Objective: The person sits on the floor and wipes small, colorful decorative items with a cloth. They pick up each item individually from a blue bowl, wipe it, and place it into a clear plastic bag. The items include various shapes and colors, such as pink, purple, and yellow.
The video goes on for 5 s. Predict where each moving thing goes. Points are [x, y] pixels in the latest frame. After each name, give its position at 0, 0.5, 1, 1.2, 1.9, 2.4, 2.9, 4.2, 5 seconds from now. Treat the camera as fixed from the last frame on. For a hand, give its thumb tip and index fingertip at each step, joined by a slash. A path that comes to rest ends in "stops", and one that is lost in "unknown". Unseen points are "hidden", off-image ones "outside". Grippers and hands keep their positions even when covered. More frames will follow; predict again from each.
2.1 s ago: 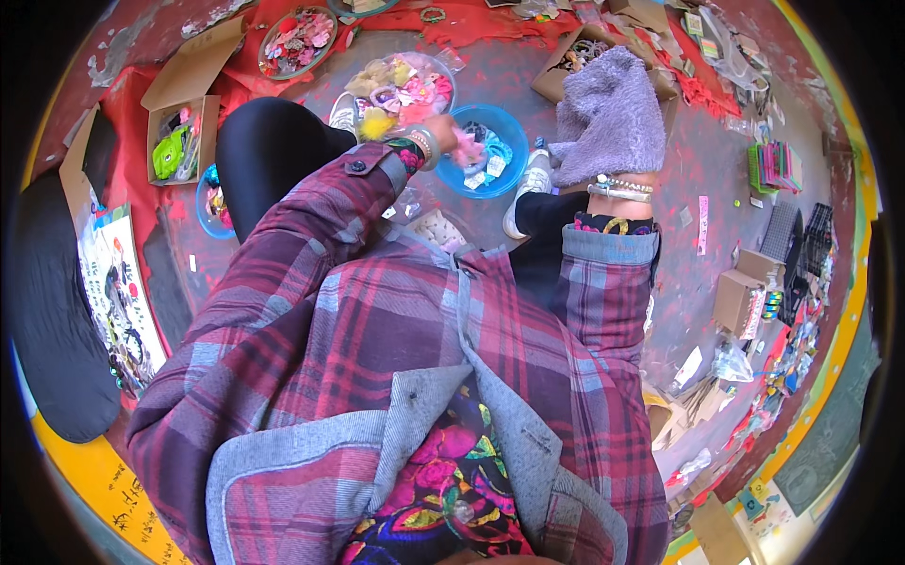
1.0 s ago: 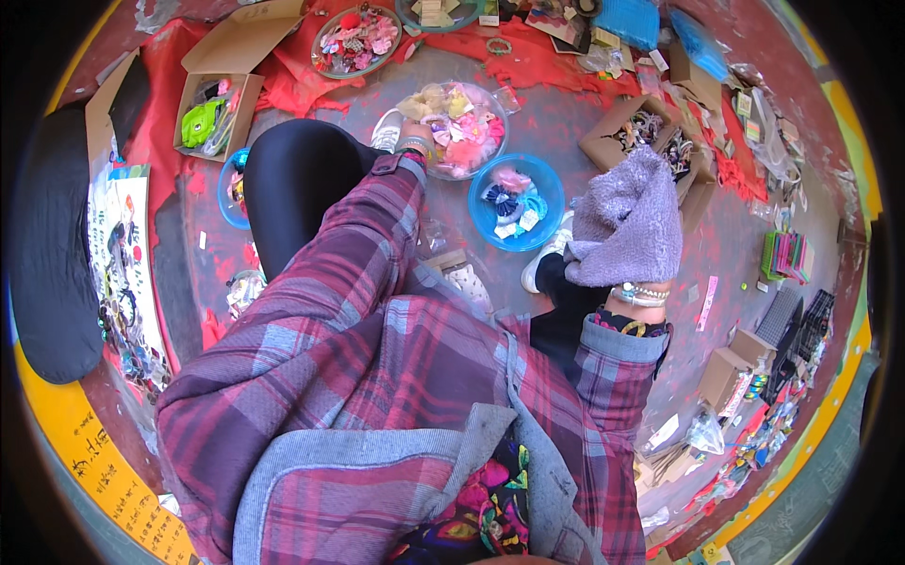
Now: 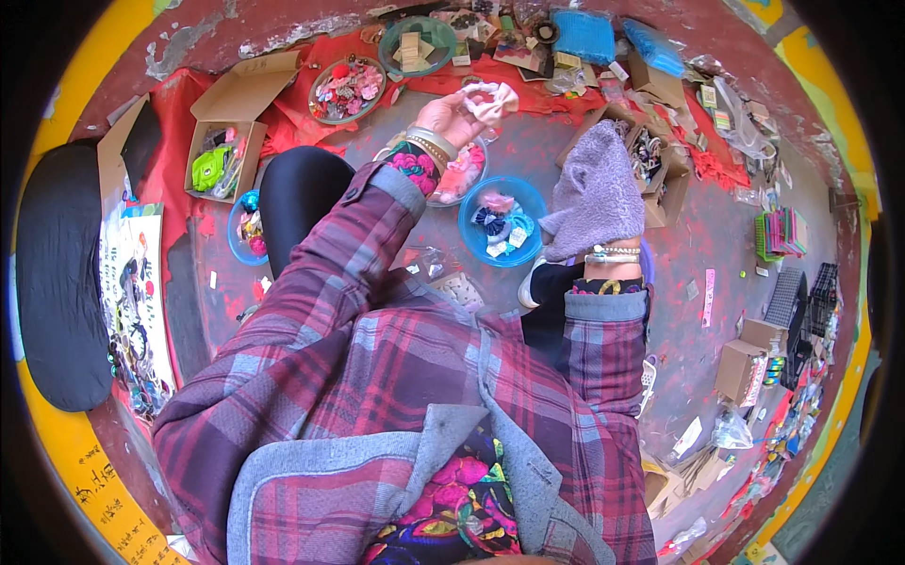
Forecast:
purple cloth: [597, 195] [592, 193] [584, 179] [594, 184] [580, 182] [591, 184] [569, 175] [604, 196] [568, 185]
pale pink scrunchie with bow: [489, 100] [540, 146] [534, 151] [542, 166] [535, 146] [533, 130] [524, 128] [516, 211] [516, 211]
left hand: [463, 90]/[479, 90] [530, 148]/[530, 119] [544, 171]/[539, 129] [548, 173]/[552, 141] [539, 155]/[546, 127] [542, 146]/[548, 117] [531, 148]/[541, 124] [454, 204]/[452, 202] [411, 179]/[411, 175]
right hand: [574, 175]/[576, 157] [567, 155]/[573, 151] [546, 167]/[570, 128] [545, 193]/[573, 138] [544, 170]/[573, 123] [540, 171]/[557, 146] [537, 174]/[537, 144] [615, 156]/[589, 163] [559, 156]/[556, 160]

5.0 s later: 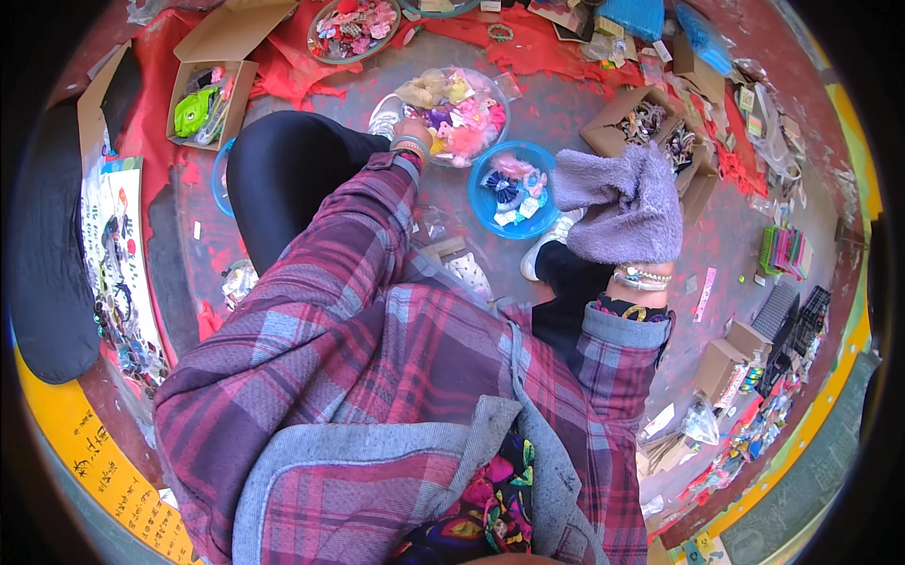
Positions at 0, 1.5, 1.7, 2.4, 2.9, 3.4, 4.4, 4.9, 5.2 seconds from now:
purple cloth: [622, 205] [616, 203] [622, 199] [647, 221] [641, 222] [633, 223] [618, 218] [618, 209] [622, 220]
yellow pompom hair accessory: [434, 143] [557, 198] [562, 195] [504, 189] [487, 197] stops
left hand: [422, 128]/[422, 124] [560, 191]/[578, 183] [560, 198]/[580, 190] [500, 184]/[501, 175] [462, 167]/[455, 159] [469, 212]/[479, 208] [413, 191]/[409, 181] [439, 191]/[430, 182] [438, 199]/[432, 192]
right hand: [621, 170]/[613, 171] [580, 188]/[588, 155] [573, 209]/[597, 157] [631, 217]/[643, 201] [617, 212]/[630, 194] [603, 204]/[617, 188] [573, 226]/[603, 160] [571, 214]/[614, 163] [583, 217]/[615, 169]

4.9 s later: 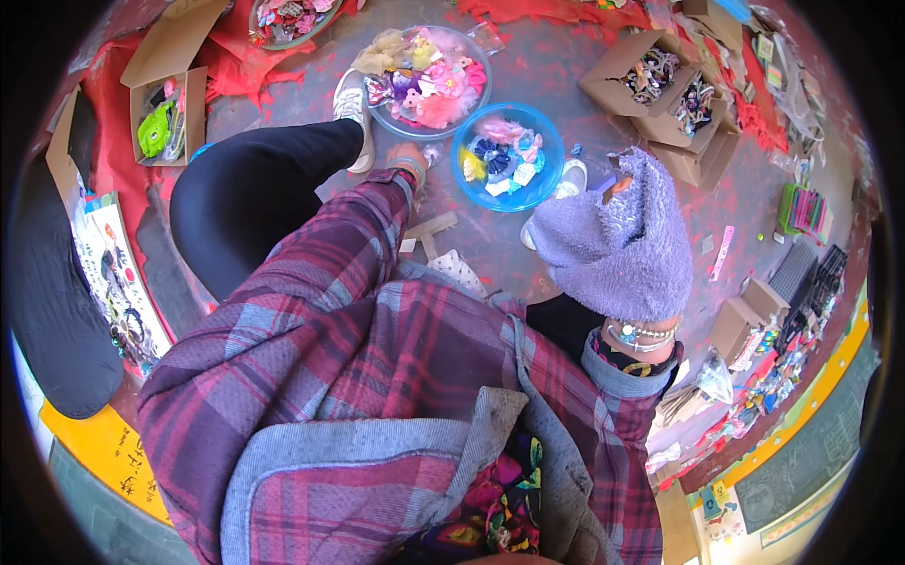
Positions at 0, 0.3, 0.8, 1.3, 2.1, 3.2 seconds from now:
purple cloth: [619, 240] [625, 250] [663, 224] [625, 204] [668, 222] [654, 200]
pink hair accessory in clear wrapper: hidden [423, 168] [548, 157] [575, 187] [633, 266] [606, 226]
left hand: [424, 164]/[413, 154] [424, 175]/[417, 166] [513, 133]/[528, 116] [586, 198]/[611, 182] [588, 177]/[632, 161] [582, 152]/[592, 146]
right hand: [559, 240]/[617, 177] [575, 241]/[618, 188] [649, 190]/[680, 159] [586, 172]/[598, 147] [636, 181]/[652, 148] [698, 154]/[684, 144]

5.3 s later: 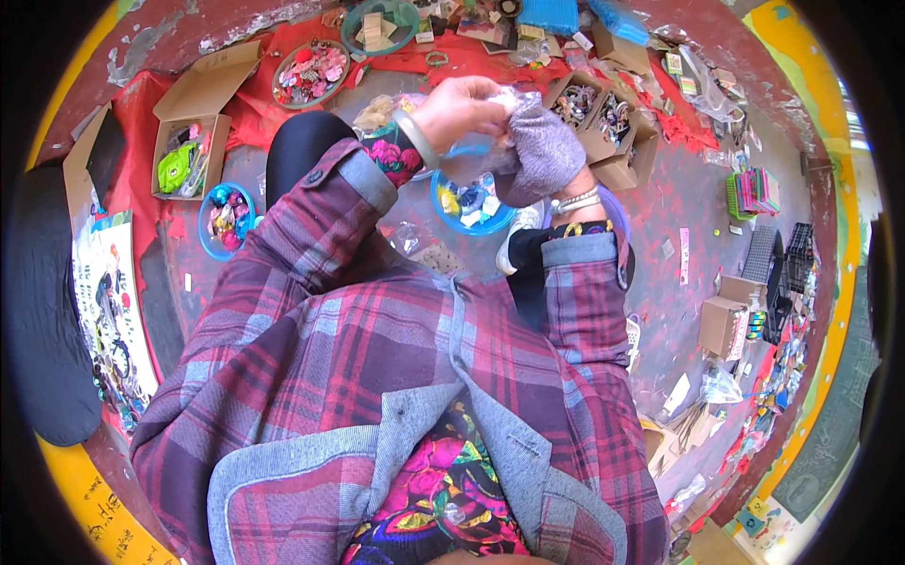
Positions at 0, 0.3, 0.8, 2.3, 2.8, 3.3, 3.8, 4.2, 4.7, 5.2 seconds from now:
purple cloth: [542, 150] [547, 153] [587, 171] [606, 172] [595, 168] [585, 165] [582, 167] [577, 157] stops
pink hair accessory in clear wrapper: [509, 106] [509, 101] [502, 105] [488, 174] [494, 180] stops
pink ruffled hair ties on card: hidden hidden hidden [424, 128] [424, 128] [424, 128] [424, 128] [415, 129] [428, 110] [482, 110]
left hand: [508, 109]/[512, 106] [499, 96]/[508, 96] [476, 85]/[483, 81] [466, 174]/[467, 168] [416, 144]/[414, 147] [411, 153]/[404, 148] [411, 148]/[403, 150] [395, 143]/[394, 144] [410, 108]/[408, 101] [458, 84]/[465, 82]
right hand: [509, 163]/[500, 133] [508, 145]/[500, 122] [567, 159]/[566, 145] [591, 152]/[603, 136] [606, 133]/[601, 125] [604, 125]/[590, 126] [586, 135]/[578, 129] [552, 138]/[562, 126] [577, 128]/[569, 116] [554, 135]/[556, 119]

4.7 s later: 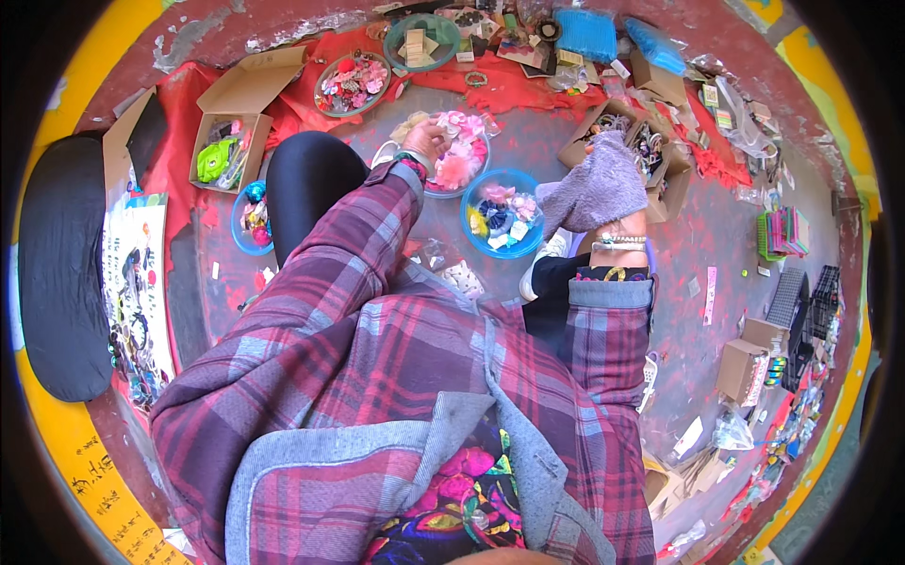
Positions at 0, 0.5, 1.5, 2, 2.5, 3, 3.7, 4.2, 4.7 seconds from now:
purple cloth: [597, 185] [599, 184] [567, 172] [588, 170] [589, 180] [585, 175] [566, 166] [624, 188] [626, 198]
pink ruffled hair ties on card: [460, 130] [503, 133] [522, 166] [526, 154] [505, 119] [456, 104] [429, 119] [498, 168] [513, 211]
left hand: [443, 126]/[442, 119] [483, 106]/[490, 104] [534, 162]/[546, 131] [523, 143]/[529, 127] [483, 85]/[495, 84] [439, 62]/[430, 70] [392, 62]/[404, 84] [487, 142]/[497, 148] [514, 201]/[520, 211]
right hand: [600, 156]/[593, 143] [577, 162]/[581, 146] [539, 166]/[539, 147] [567, 149]/[566, 140] [605, 138]/[583, 137] [586, 145]/[576, 141] [550, 144]/[554, 136] [643, 150]/[623, 146] [639, 165]/[620, 154]

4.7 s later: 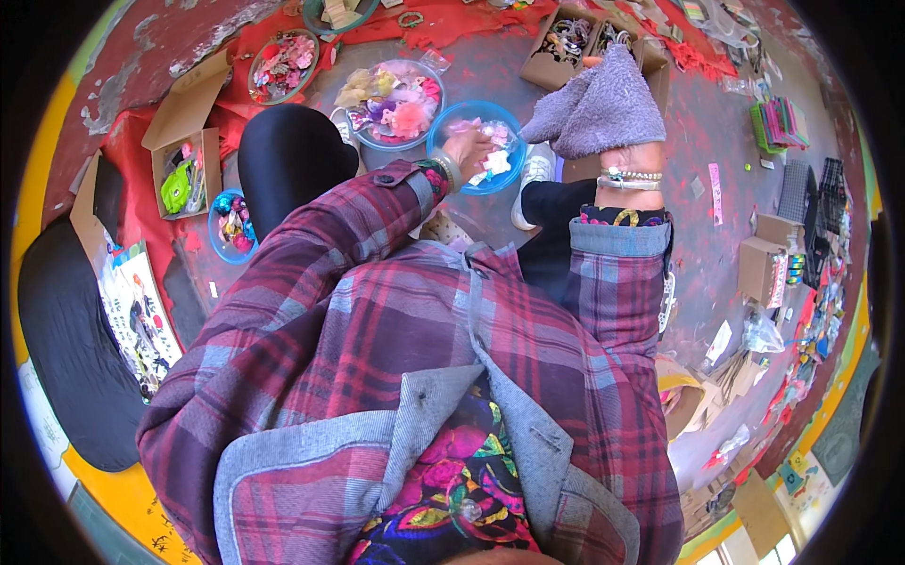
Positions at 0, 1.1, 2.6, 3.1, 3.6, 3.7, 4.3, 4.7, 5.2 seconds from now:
purple cloth: [602, 107] [563, 101] [561, 98] [564, 89] [530, 91] [531, 92] [565, 95] [573, 95] [516, 107]
pink ruffled hair ties on card: [484, 144] [485, 162] stops
small bear with pink tulle skirt: [406, 120] [406, 120] [412, 50] [481, 102] [481, 128] [482, 129] [477, 107] [459, 82] [461, 107]
left hand: [482, 133]/[492, 141] [392, 123]/[381, 117] [403, 25]/[417, 24] [486, 104]/[496, 73] [494, 108]/[511, 96] [493, 111]/[509, 99] [478, 108]/[495, 81] [451, 82]/[454, 59] [442, 83]/[456, 64]
right hand: [608, 66]/[583, 57] [575, 58]/[550, 58] [564, 45]/[541, 53] [565, 49]/[549, 46] [496, 94]/[487, 72] [497, 91]/[491, 72] [539, 62]/[534, 59] [582, 56]/[559, 51] [479, 126]/[467, 79]

